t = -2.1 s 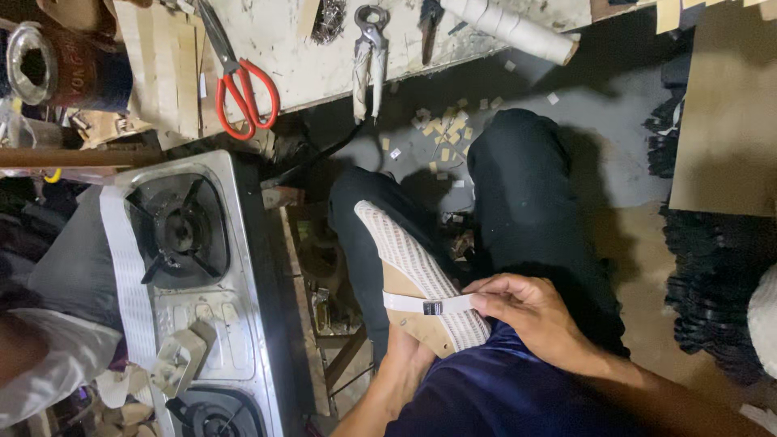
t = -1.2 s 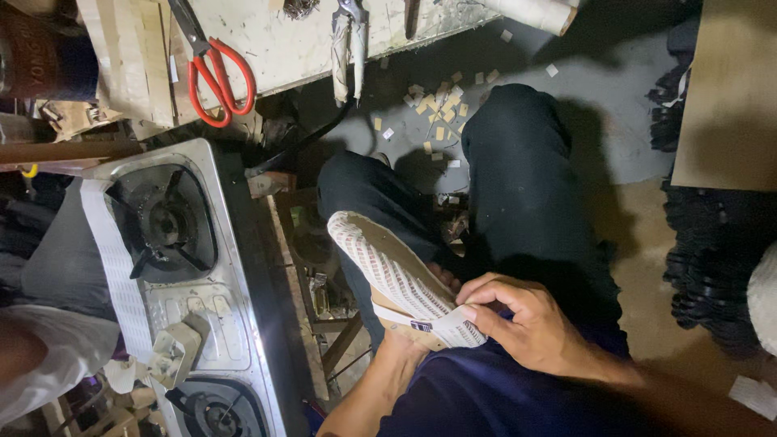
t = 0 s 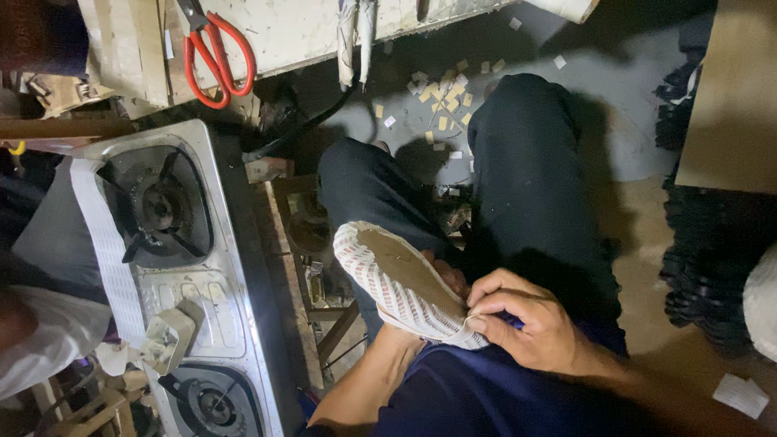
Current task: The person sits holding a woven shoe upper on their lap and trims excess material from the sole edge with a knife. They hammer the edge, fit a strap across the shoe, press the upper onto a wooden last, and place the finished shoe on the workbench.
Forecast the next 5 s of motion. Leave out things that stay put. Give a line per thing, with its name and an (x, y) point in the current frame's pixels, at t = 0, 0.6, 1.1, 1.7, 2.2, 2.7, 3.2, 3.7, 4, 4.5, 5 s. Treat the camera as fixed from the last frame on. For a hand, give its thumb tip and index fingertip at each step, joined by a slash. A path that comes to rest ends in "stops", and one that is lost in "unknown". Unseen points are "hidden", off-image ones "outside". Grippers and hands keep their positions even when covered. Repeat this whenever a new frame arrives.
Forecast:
white woven shoe on last: (404, 285) (407, 311) (464, 177) (509, 170) (529, 168) (428, 153) (413, 141) (407, 158) (416, 154) (434, 142) (437, 140)
hammer with white-wrapped handle: (556, 6) (556, 6) (556, 6) (556, 6) (556, 6) (556, 6) (556, 6) (556, 6) (556, 6) outside (435, 204)
left hand: (411, 271)/(426, 279) (423, 282)/(433, 285) (427, 200)/(433, 212) (480, 209)/(480, 214) (489, 210)/(491, 193) (393, 210)/(372, 148) (394, 200)/(362, 143) (404, 200)/(372, 153) (405, 204)/(372, 153) (399, 188)/(371, 134) (401, 184)/(371, 131)
right hand: (472, 325)/(475, 314) (476, 333)/(472, 288) (490, 255)/(515, 188) (514, 230)/(549, 170) (530, 232)/(576, 177) (448, 218)/(441, 190) (384, 196)/(374, 188) (380, 187)/(366, 160) (399, 179)/(387, 138) outside (461, 218)/(462, 165)

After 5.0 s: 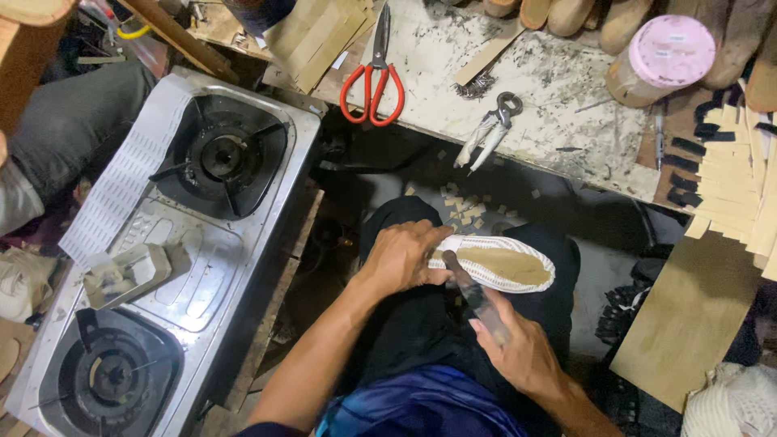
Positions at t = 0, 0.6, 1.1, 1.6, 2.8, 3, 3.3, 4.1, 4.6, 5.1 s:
white woven shoe on last: (488, 262) (466, 259) (466, 258) (466, 258) (469, 264) (468, 261) (466, 260) (471, 262) stops
hammer with white-wrapped handle: (483, 310) (522, 312) (532, 315) (532, 316) (585, 260) (560, 263) (553, 262) (505, 322) (545, 310) (611, 339)
brown cardboard strip: (488, 53) (488, 53) (488, 53) (492, 47) (498, 266) (478, 264) (479, 263) (485, 262) (473, 267) (481, 269)
left hand: (449, 279)/(450, 230) (428, 276)/(418, 225) (407, 218)/(401, 199) (477, 77)/(451, 65) (411, 257)/(410, 229) (408, 250)/(412, 226) (419, 255)/(413, 229) (428, 251)/(418, 236) stops
right hand: (478, 328)/(492, 289) (506, 331)/(516, 320) (511, 327)/(519, 324) (504, 308)/(516, 301) (534, 280)/(553, 268) (515, 281)/(532, 270) (508, 276)/(526, 267) (489, 338)/(502, 306) (529, 341)/(543, 325) (571, 365)/(584, 340)

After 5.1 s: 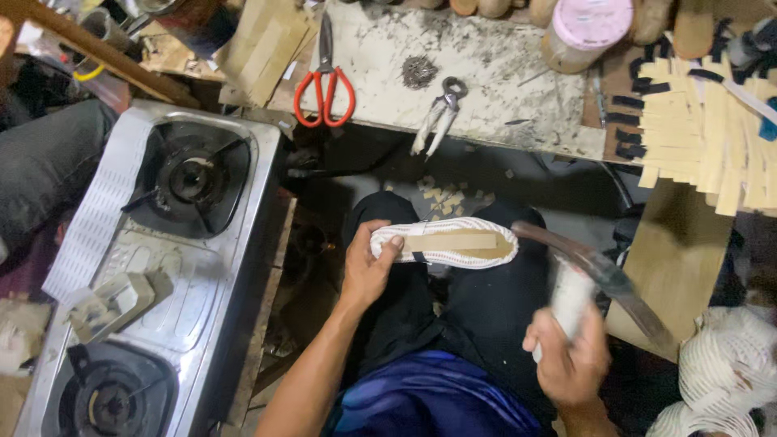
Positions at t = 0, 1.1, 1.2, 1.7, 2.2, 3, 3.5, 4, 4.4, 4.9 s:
white woven shoe on last: (444, 243) (446, 242) (459, 242) (450, 254) (457, 262) (458, 263) (455, 255) (448, 257) (452, 262) (445, 266)
hammer with white-wrapped handle: (571, 285) (505, 178) (500, 142) (508, 139) stops
pincers with white handles: (439, 114) (439, 114) (439, 114) (439, 114) (439, 114) (439, 114) (439, 114) (459, 125) (539, 312) (491, 319)
brown cardboard strip: (449, 243) (450, 241) (468, 242) (493, 255) (479, 265) (478, 268) (481, 259) (476, 256) hidden hidden
left hand: (397, 239)/(389, 226) (404, 248)/(403, 225) (432, 260)/(439, 227) (470, 277)/(480, 246) (467, 283)/(476, 257) (460, 288)/(478, 271) (458, 285)/(480, 267) (450, 288)/(477, 268) (457, 290)/(481, 275) (449, 297)/(480, 283)
right hand: (544, 319)/(555, 295) (497, 208)/(513, 172) (505, 176)/(516, 138) (503, 272)/(503, 260) (498, 282)/(492, 275) (520, 270)/(523, 265) (454, 148)/(463, 137) (474, 140)/(483, 103) (517, 314)/(516, 286) (496, 316)/(479, 304)

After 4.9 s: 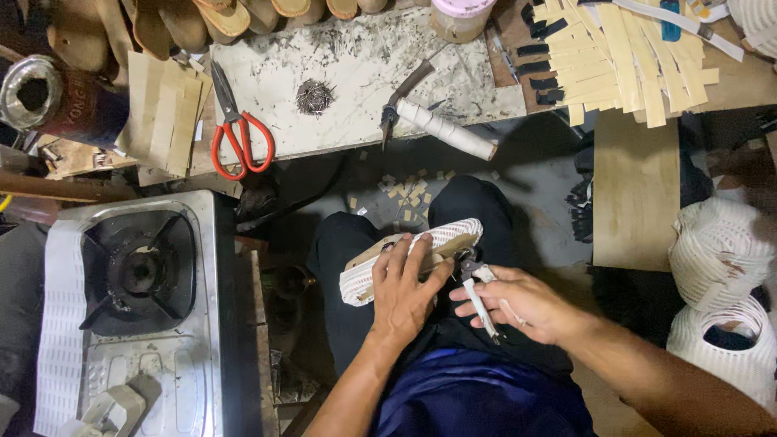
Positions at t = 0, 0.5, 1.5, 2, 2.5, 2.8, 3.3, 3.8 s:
white woven shoe on last: (415, 255) (414, 256) (420, 228) (417, 228) (421, 228) (423, 232) (418, 231) (368, 249)
hammer with white-wrapped handle: (431, 123) (431, 123) (431, 123) (431, 123) (414, 103) (463, 117) (531, 218) (421, 65)
pincers with white handles: (477, 289) (484, 273) (420, 105) (422, 64) (484, 54) stops
left hand: (428, 284)/(450, 260) (429, 275)/(446, 249) (438, 248)/(451, 214) (408, 228)/(418, 186) (414, 227)/(414, 180) (415, 234)/(417, 189) (421, 261)/(416, 191) (302, 246)/(370, 213)
right hand: (480, 285)/(463, 279) (481, 272)/(472, 274) (445, 125)/(443, 115) (424, 79)/(427, 45) (426, 119)/(430, 83) (469, 148)/(474, 115) (517, 241)/(530, 207) (438, 96)/(431, 62)

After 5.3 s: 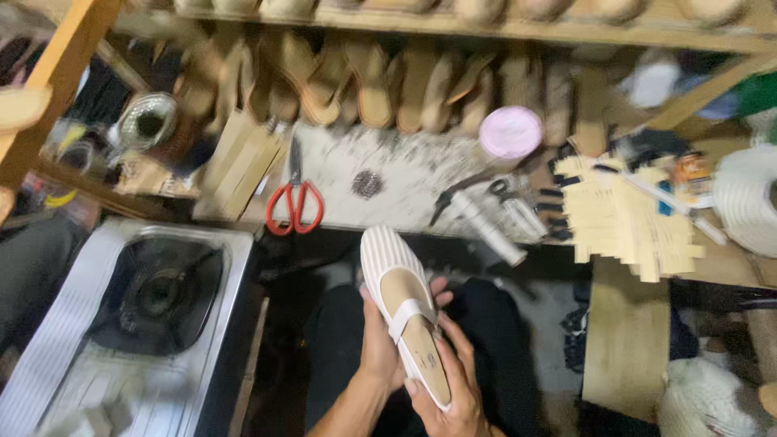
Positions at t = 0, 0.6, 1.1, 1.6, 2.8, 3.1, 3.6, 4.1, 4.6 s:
white woven shoe on last: (403, 310) (649, 11) outside outside outside outside hidden hidden hidden
wooden shoe last with insole: hidden outside outside outside outside outside (421, 214) (411, 308) (407, 343)
left hand: (360, 287)/(427, 275) (427, 293)/(421, 275) unknown
right hand: (417, 380)/(439, 333) (682, 112)/outside unknown

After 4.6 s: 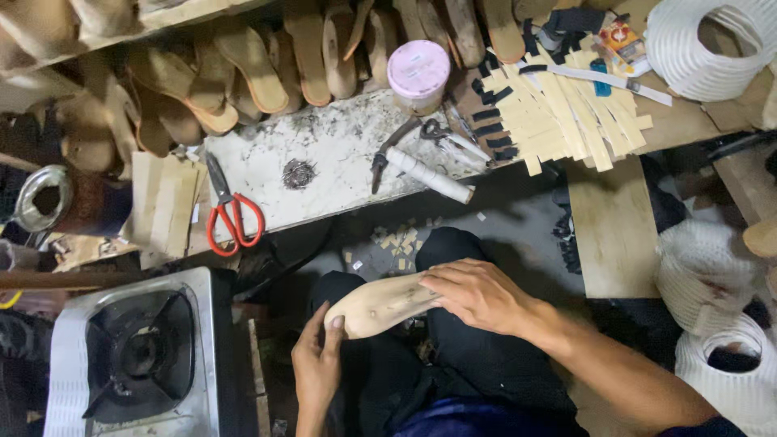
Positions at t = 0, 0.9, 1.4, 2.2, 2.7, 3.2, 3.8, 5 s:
wooden shoe last with insole: (386, 303) (395, 322) (399, 316) (397, 307) (398, 309) (387, 297) (394, 291) (394, 291)
white woven shoe upper: (710, 42) (710, 42) (710, 42) (773, 17) outside (585, 218) (408, 384) (382, 294)
left hand: (336, 320)/(326, 307) (337, 327)/(324, 313) (345, 312)/(330, 296) (344, 312)/(329, 296) (343, 318)/(330, 302) (328, 317)/(307, 295) (355, 373)/(358, 353) (327, 290)/(329, 298)
right hand: (440, 304)/(423, 277) (525, 350)/(529, 348) (590, 204)/(598, 188) (679, 104)/(714, 56) (676, 98)/(697, 84) unknown

